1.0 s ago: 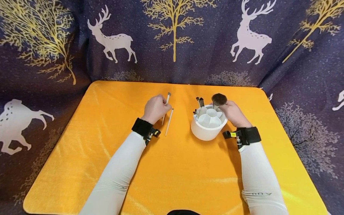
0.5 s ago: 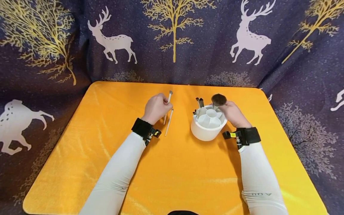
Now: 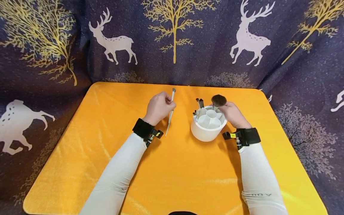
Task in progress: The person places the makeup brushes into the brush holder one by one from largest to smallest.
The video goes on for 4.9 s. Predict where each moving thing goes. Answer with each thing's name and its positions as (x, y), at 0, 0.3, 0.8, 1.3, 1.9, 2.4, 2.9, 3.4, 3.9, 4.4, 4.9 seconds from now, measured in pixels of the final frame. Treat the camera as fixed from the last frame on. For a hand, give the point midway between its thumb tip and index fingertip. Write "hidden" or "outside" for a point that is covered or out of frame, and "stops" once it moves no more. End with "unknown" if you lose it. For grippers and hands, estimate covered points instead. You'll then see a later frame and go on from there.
small white makeup brush with rounded bristles: (172, 103) (174, 101) (179, 98) (184, 96) (190, 95) (195, 95) (200, 96) (202, 103) hidden hidden hidden
left hand: (170, 102) (173, 100) (177, 98) (183, 95) (189, 94) (194, 93) (198, 95) (201, 101) (196, 97) (182, 97) (174, 100)

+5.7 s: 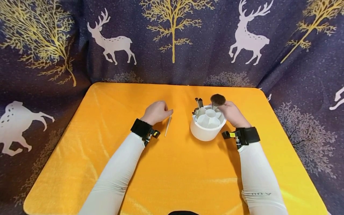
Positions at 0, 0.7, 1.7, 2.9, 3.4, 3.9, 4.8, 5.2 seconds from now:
thin white makeup brush with tiny tip: (169, 124) (169, 124) (168, 123) (164, 122) (164, 120) (165, 112) (169, 103) (172, 100)
left hand: (168, 113) (168, 117) (167, 120) (166, 121) (165, 119) (167, 109) (169, 100) (172, 98)

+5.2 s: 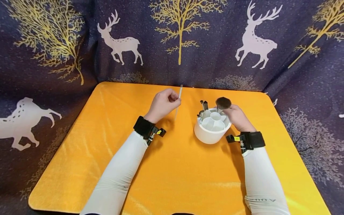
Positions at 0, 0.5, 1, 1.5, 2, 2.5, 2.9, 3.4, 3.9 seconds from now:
thin white makeup brush with tiny tip: (178, 102) (182, 99) (187, 97) (191, 97) (196, 95) (200, 95) (204, 96) (207, 100) hidden
left hand: (178, 99) (182, 98) (187, 96) (191, 94) (196, 94) (200, 94) (204, 95) (207, 99) (206, 98)

